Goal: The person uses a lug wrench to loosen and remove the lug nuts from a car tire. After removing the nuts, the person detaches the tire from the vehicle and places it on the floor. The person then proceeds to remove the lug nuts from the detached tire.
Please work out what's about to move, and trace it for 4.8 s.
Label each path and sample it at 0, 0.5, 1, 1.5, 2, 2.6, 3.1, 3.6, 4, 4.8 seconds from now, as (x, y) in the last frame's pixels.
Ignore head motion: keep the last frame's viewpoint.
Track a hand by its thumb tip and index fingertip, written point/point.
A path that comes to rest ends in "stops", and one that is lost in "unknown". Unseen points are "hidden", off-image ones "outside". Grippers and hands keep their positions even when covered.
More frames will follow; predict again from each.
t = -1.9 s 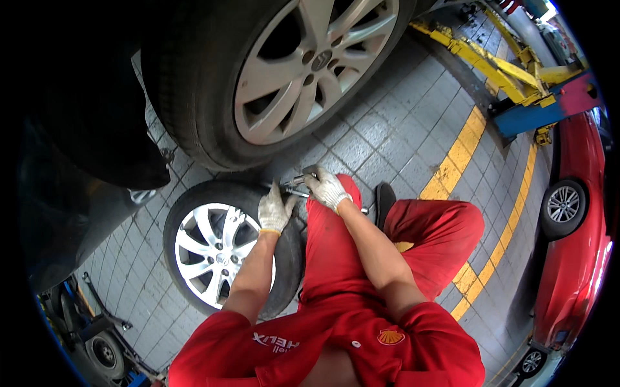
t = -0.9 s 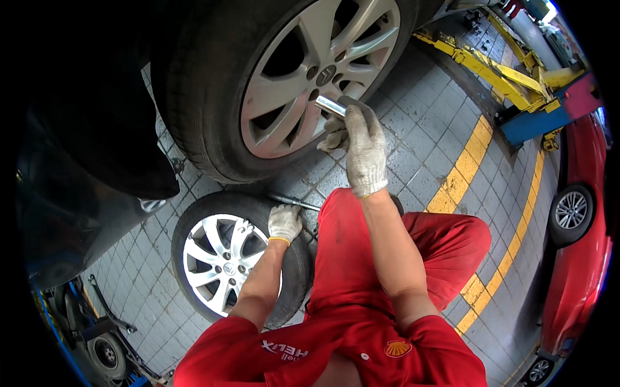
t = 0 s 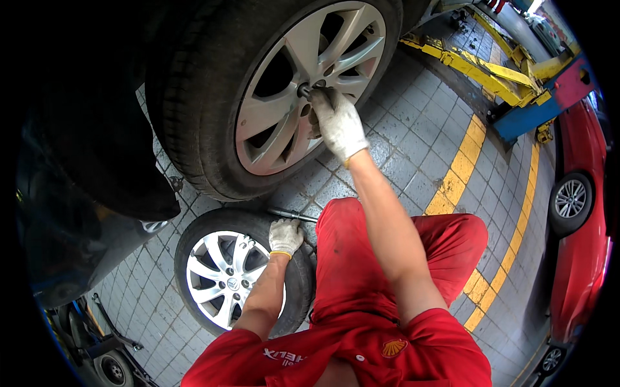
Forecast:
chrome deep socket: (308, 93) (309, 90) (321, 91) (309, 90) (318, 91) (312, 95) stops
left hand: (299, 229)/(297, 224) (302, 227)/(299, 225) (305, 227)/(301, 226) (304, 227)/(301, 226) (305, 225)/(301, 224) (306, 216)/(300, 217) (297, 85)/(316, 91) (297, 85)/(316, 88) (314, 174)/(311, 174) (320, 213)/(320, 213)
right hand: (312, 93)/(310, 99) (299, 105)/(319, 113) (330, 117)/(327, 113) (305, 97)/(319, 102) (320, 119)/(327, 118) (320, 95)/(326, 119) (315, 87)/(303, 108) (311, 94)/(306, 114) (347, 95)/(342, 111) (430, 138)/(424, 154)

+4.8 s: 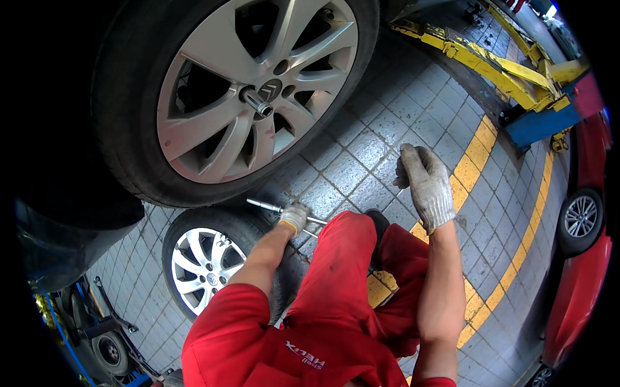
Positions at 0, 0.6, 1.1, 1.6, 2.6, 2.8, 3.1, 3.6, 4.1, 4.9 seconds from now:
chrome deep socket: (258, 103) (258, 103) (258, 103) (258, 103) (257, 100) (258, 101) (258, 102) (244, 104) (261, 98) (258, 100)
long chrome ratchet wrench: (306, 218) (303, 191) (251, 196) (206, 197) (213, 193) (213, 195) (211, 200) (151, 205) (248, 199) (245, 199)
left hand: (303, 214)/(304, 214) (299, 200)/(295, 192) (244, 236)/(239, 224) (183, 250)/(174, 234) (195, 242)/(184, 226) (199, 236)/(188, 221) (195, 244)/(185, 228) (127, 234)/(112, 211) (262, 223)/(252, 225) (258, 216)/(248, 214)
right hand: (406, 144)/(400, 162) (396, 117)/(408, 116) (302, 99)/(290, 102) (285, 103)/(269, 100) (287, 102)/(270, 97) (289, 104)/(274, 96) (286, 114)/(274, 101) (296, 107)/(268, 103) (276, 107)/(272, 93) (272, 113)/(268, 98)

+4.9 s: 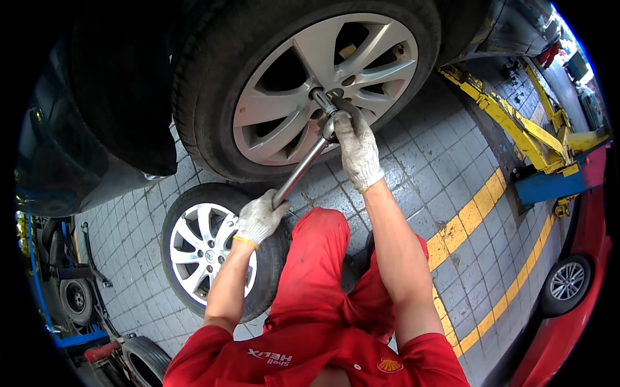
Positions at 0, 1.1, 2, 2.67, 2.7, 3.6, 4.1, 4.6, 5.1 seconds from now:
long chrome ratchet wrench: (291, 183) (250, 177) (331, 133) (312, 199) (313, 199) (233, 279) (224, 282) stops
left hand: (288, 204)/(277, 200) (322, 147)/(303, 128) (341, 134)/(331, 128) (380, 194)/(372, 186) (380, 197)/(374, 188) (240, 216)/(234, 218) (210, 229)/(209, 242) (218, 231)/(211, 240) (220, 235)/(210, 240)
right hand: (337, 117)/(334, 104) (343, 115)/(333, 106) (330, 109)/(333, 118) (331, 112)/(341, 119) (332, 112)/(342, 118) (333, 102)/(340, 97) (329, 105)/(338, 94) (331, 113)/(335, 97) (330, 111)/(337, 94)

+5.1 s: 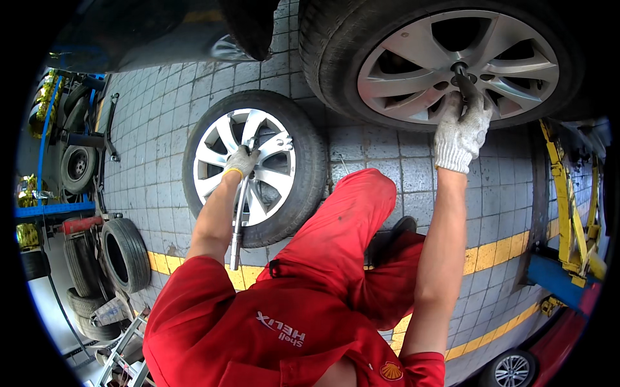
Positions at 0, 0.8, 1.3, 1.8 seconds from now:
left hand: (258, 150)/(244, 151) (316, 163)/(314, 156) (329, 168)/(328, 159) (330, 170)/(329, 161)

